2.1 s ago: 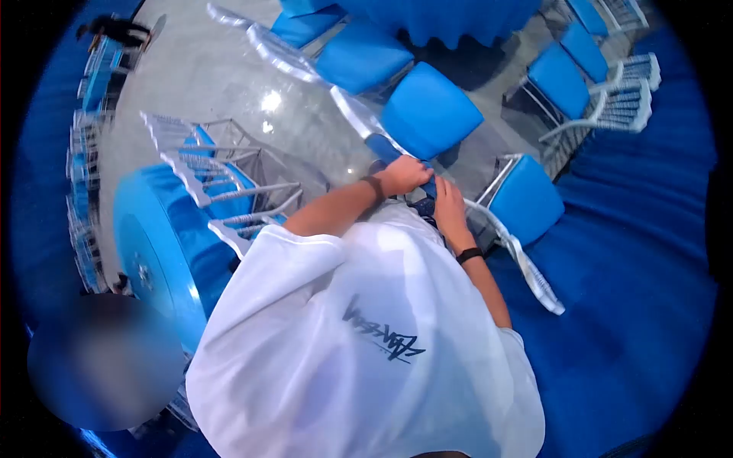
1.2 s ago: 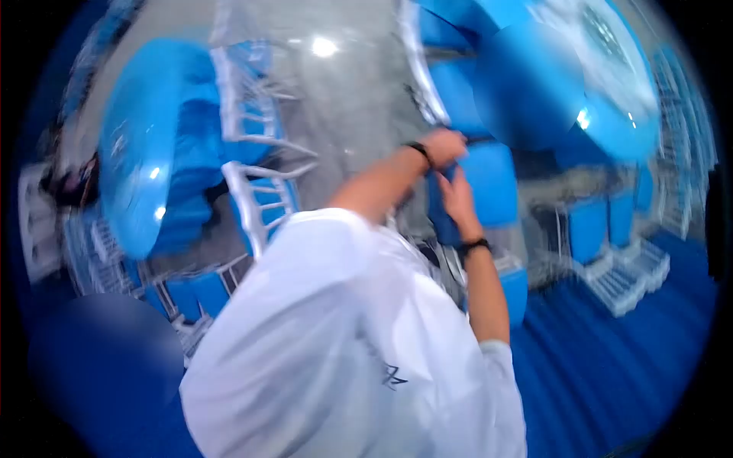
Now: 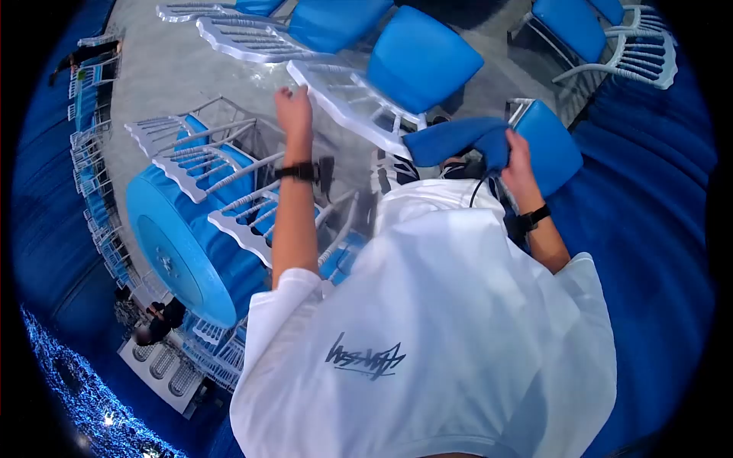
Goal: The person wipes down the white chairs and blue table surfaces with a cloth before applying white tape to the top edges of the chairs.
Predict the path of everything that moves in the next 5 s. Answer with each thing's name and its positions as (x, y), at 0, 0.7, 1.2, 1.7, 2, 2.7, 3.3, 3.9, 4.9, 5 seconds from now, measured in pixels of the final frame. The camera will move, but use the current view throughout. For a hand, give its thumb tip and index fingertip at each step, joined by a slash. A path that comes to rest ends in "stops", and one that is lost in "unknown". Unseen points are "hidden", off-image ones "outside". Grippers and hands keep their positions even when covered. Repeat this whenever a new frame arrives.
dark blue cloth: (460, 141) (447, 96) (363, 77) (373, 78) (368, 80) (364, 78) (373, 84) (369, 82) (369, 77) (368, 75)
left hand: (304, 88)/(286, 88) (309, 72)/(290, 75) stops
right hand: (507, 129)/(496, 125) (458, 82)/(449, 86) (376, 92)/(373, 92) (382, 86)/(380, 87) (372, 93)/(378, 90) (370, 92)/(373, 87) (371, 91)/(377, 89) (369, 94)/(374, 88) (374, 89)/(379, 88) (367, 84)/(372, 84)

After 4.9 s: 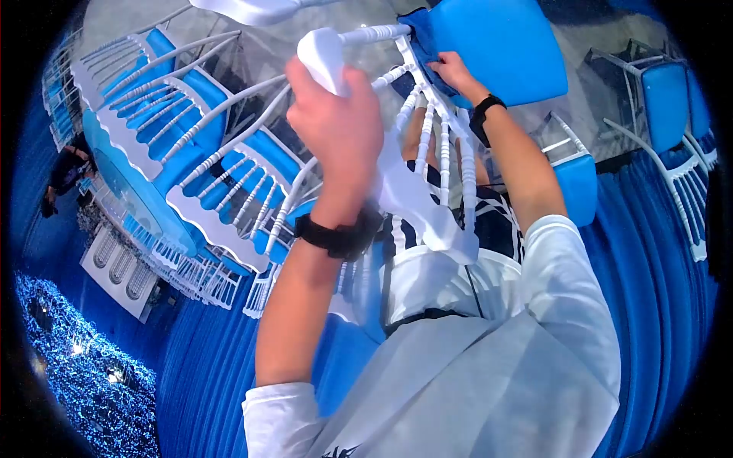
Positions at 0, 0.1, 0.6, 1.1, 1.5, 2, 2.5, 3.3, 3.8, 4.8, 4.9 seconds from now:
dark blue cloth: (424, 46) (425, 45) (412, 34) (411, 35) (427, 62) (425, 56) (427, 51) (437, 58) (430, 68) (443, 91) (444, 90)
right hand: (425, 67)/(430, 65) (419, 59)/(424, 57) (401, 59)/(411, 44) (402, 56)/(414, 46) (433, 89)/(435, 75) (421, 93)/(430, 78) (426, 90)/(433, 78) (446, 85)/(457, 87) (427, 111)/(440, 97) (445, 124)/(452, 109) (448, 124)/(453, 108)

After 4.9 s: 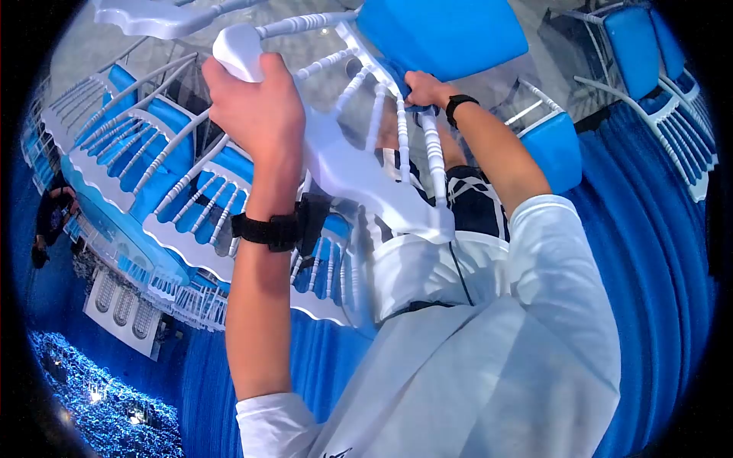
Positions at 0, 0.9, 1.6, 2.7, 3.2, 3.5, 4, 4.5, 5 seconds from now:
dark blue cloth: (396, 69) (418, 99) (409, 92) (454, 129) (538, 199) (547, 185) (336, 348) (364, 360) (379, 320)
left hand: (268, 55)/(238, 62) (269, 55)/(235, 56) (268, 55)/(237, 59) (267, 58)/(229, 56) (248, 108)/(280, 77) (368, 241)/(364, 206) (291, 311)/(253, 307) (314, 356)/(301, 365) (327, 329)/(321, 309)
right hand: (406, 102)/(409, 86) (443, 123)/(427, 114) (425, 109)/(418, 110) (461, 145)/(456, 145) (564, 197)/(559, 205) (574, 177)/(566, 174) (384, 359)/(363, 348) (386, 373)/(379, 355) (454, 321)/(449, 311)

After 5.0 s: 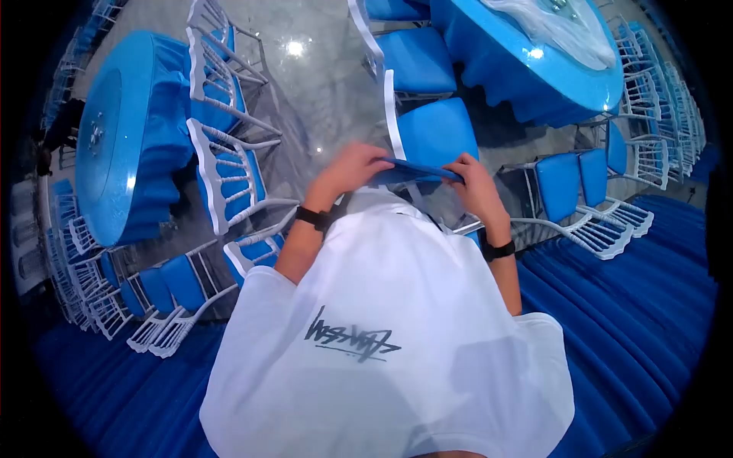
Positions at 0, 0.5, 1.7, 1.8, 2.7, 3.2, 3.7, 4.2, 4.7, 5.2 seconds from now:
dark blue cloth: (415, 173) (393, 115) (391, 81) (391, 83) (402, 154) (397, 164) (437, 227) (473, 212) (472, 119) (274, 104)
left hand: (387, 167)/(387, 159) (378, 114)/(367, 107) (399, 91)/(382, 85) (398, 96)/(381, 88) (388, 189)/(390, 177) (364, 191)/(363, 184) (359, 194)/(357, 187) (331, 174)/(331, 167) (215, 202)/(203, 199) (223, 214)/(208, 209)
right hand: (449, 184)/(448, 172) (414, 135)/(415, 116) (399, 163)/(408, 149) (399, 164)/(409, 150) (389, 175)/(412, 155) (400, 181)/(412, 160) (445, 233)/(442, 227) (493, 213)/(480, 200) (490, 137)/(496, 121) (303, 82)/(297, 74)

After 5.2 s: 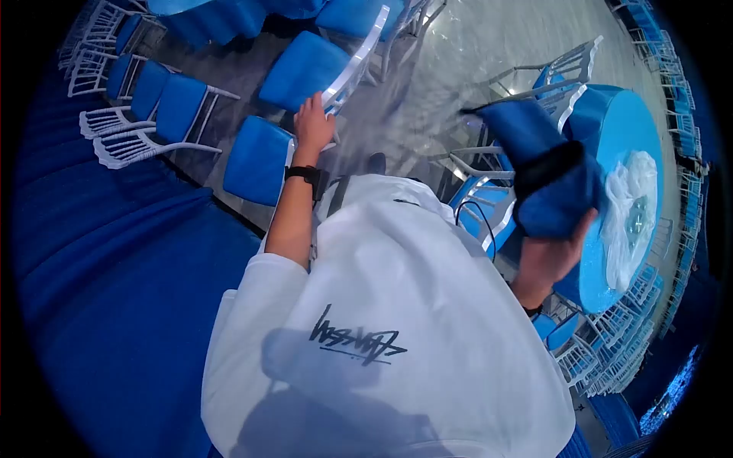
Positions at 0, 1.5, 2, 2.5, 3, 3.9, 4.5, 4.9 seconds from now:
dark blue cloth: (547, 169) (343, 59) (361, 34) (383, 12) (523, 21) (612, 68) (587, 47) (583, 55)
left hand: (329, 114)/(319, 93) (328, 98)/(322, 95) (328, 97)/(324, 97) (334, 104)/(328, 100) (336, 95)/(321, 99) outside outside outside
right hand: (591, 216)/(580, 186) (334, 97)/(329, 75) (359, 48)/(355, 33) (376, 15)/(382, 14) (537, 12)/(518, 9) (607, 63)/(612, 69) (585, 52)/(593, 53) (583, 57)/(591, 64)

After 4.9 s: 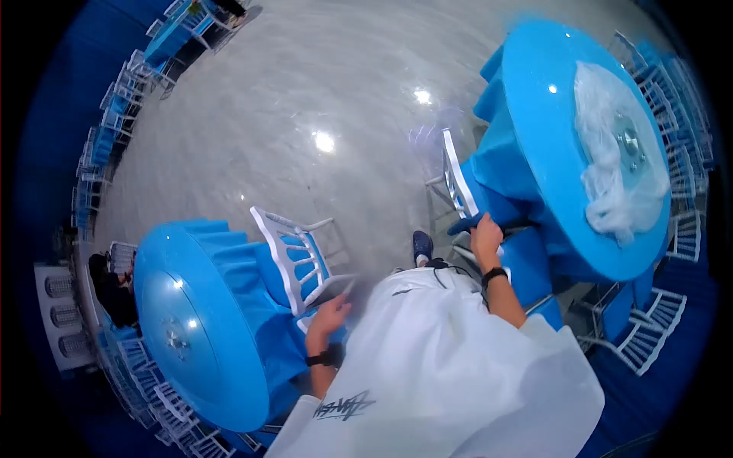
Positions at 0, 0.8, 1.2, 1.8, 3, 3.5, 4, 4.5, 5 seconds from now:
dark blue cloth: (468, 223) (441, 155) (444, 180) (470, 229) (449, 179) (441, 145) (450, 134) (455, 162) (469, 193)
left hand: (348, 306)/(344, 294) (299, 295)/(292, 291) (294, 260)/(274, 267) (297, 256)/(263, 260) (461, 163)/(455, 173) (459, 132)/(441, 137) (457, 141)/(445, 140) (460, 173)/(450, 173) (470, 206)/(458, 214)
right hand: (472, 228)/(484, 222) (438, 140)/(457, 125) (452, 179)/(462, 151) (473, 227)/(480, 196) (465, 179)/(470, 172) (443, 154)/(444, 144) (449, 153)/(455, 136) (463, 185)/(467, 166) (479, 218)/(481, 196)

